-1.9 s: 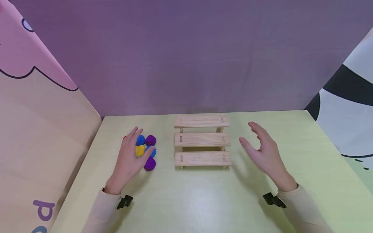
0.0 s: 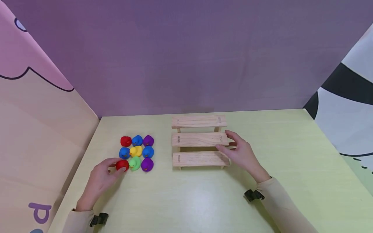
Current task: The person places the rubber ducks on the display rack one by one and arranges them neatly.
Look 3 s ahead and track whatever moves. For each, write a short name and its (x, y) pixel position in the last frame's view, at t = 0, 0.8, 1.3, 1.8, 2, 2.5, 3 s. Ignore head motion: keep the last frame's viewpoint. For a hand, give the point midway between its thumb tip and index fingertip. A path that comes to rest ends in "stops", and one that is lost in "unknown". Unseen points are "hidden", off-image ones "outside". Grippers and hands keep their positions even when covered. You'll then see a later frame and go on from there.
red rubber duck: (122, 166) (123, 166) (123, 162) (128, 155) (133, 152) (146, 146) (157, 140)
left hand: (134, 163) (133, 162) (133, 159) (138, 153) (142, 150) (155, 145) (165, 139)

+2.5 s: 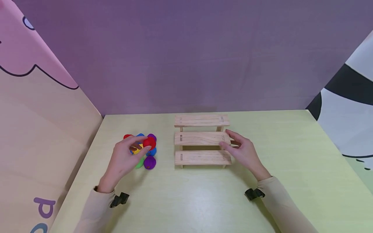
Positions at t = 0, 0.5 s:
red rubber duck: (149, 144) (160, 138)
left hand: (158, 143) (167, 138)

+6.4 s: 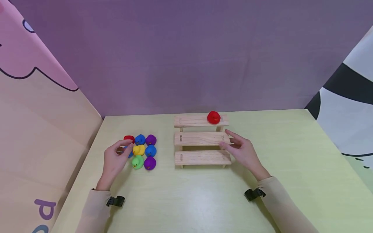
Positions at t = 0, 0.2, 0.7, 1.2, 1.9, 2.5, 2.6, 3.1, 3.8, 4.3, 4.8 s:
blue rubber duck: (129, 153) (129, 153) (127, 152) (128, 152) (128, 151) (126, 150) (126, 149) (130, 146) (138, 142) (148, 139) (162, 132)
left hand: (142, 142) (137, 143) (137, 148) (137, 149) (137, 149) (135, 147) (135, 147) (138, 145) (146, 143) (156, 140) (168, 133)

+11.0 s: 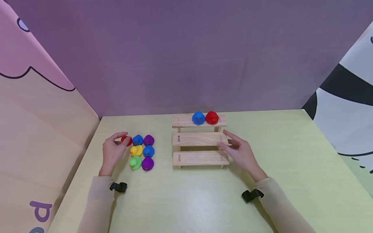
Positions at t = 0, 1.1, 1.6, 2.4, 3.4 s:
red rubber duck: (127, 141) (127, 140) (127, 140) (125, 135) (149, 128)
left hand: (137, 135) (137, 138) (137, 138) (135, 133) (157, 127)

